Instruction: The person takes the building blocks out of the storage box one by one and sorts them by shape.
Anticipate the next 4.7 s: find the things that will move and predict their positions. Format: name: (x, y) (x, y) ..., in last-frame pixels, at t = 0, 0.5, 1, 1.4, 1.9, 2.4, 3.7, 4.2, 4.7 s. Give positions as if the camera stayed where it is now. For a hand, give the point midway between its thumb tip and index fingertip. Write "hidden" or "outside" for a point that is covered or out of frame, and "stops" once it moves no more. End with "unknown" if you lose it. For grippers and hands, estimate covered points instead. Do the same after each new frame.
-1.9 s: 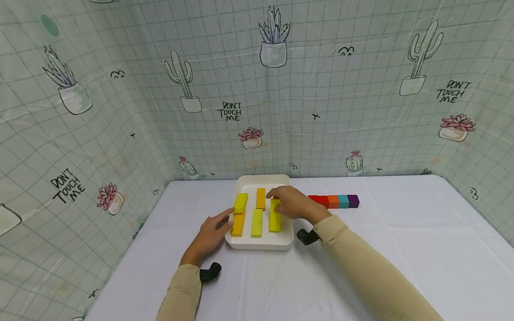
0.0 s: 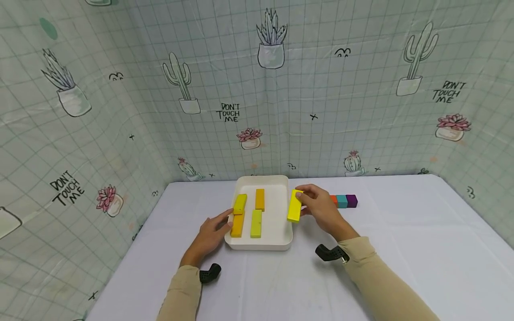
bright yellow rectangular block: (295, 206) (306, 206) (316, 209) (316, 215) (316, 222) (315, 226) (314, 229) (312, 225) (312, 225)
right hand: (297, 191) (307, 192) (318, 194) (318, 200) (318, 208) (317, 210) (317, 215) (318, 215) (312, 205)

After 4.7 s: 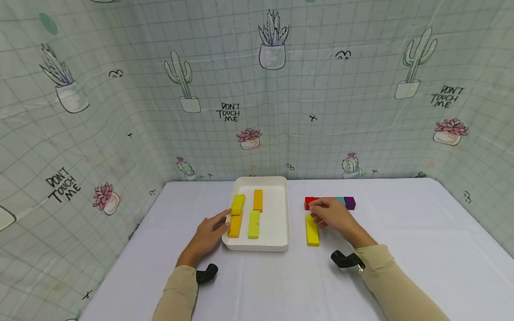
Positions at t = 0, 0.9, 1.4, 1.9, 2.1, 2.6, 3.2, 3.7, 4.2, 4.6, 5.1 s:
right hand: (310, 206) (280, 199) (264, 199) (257, 208) (255, 212) (253, 215) (254, 218) stops

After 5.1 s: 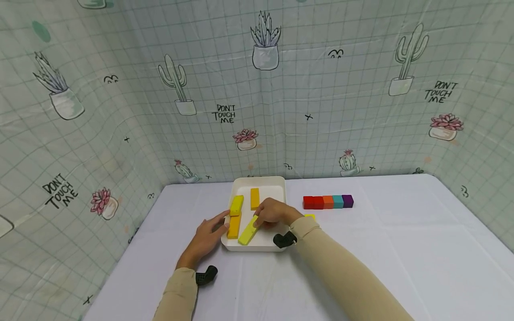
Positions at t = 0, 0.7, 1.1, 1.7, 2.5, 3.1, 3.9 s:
pale lime-yellow rectangular block: (249, 230) (249, 227) (254, 220) (259, 215) (271, 205) (277, 205) (292, 205)
right hand: (257, 221) (256, 215) (258, 206) (266, 200) (276, 191) (282, 192) (296, 192)

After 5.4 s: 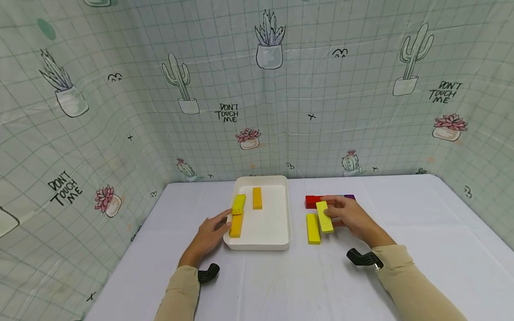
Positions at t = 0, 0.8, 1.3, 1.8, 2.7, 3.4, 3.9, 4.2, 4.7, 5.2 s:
pale lime-yellow rectangular block: (324, 217) (324, 226) (322, 229) (323, 231) (315, 219) stops
right hand: (323, 203) (325, 212) (324, 217) (324, 220) (316, 204) (276, 193) (264, 191) (262, 190) (260, 191) (257, 192)

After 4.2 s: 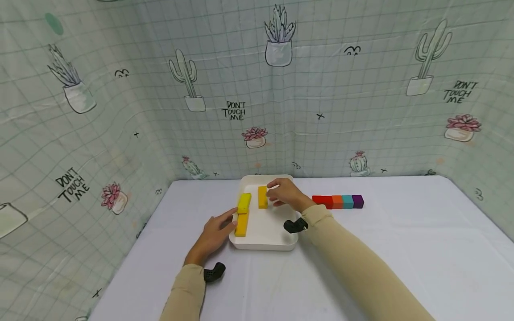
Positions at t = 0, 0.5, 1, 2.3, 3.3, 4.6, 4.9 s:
orange-yellow rectangular block: (263, 197) (263, 197) (262, 197) (264, 201) (267, 195) (276, 192) (283, 194)
right hand: (268, 190) (266, 190) (263, 191) (264, 196) (268, 187) (281, 183) (287, 186)

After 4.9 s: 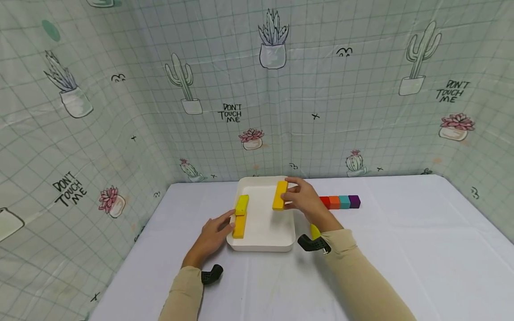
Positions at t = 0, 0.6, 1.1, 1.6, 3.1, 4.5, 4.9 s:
orange-yellow rectangular block: (280, 195) (293, 201) (314, 203) (331, 206) (342, 227) stops
right hand: (284, 186) (296, 191) (317, 191) (335, 193) (340, 215) stops

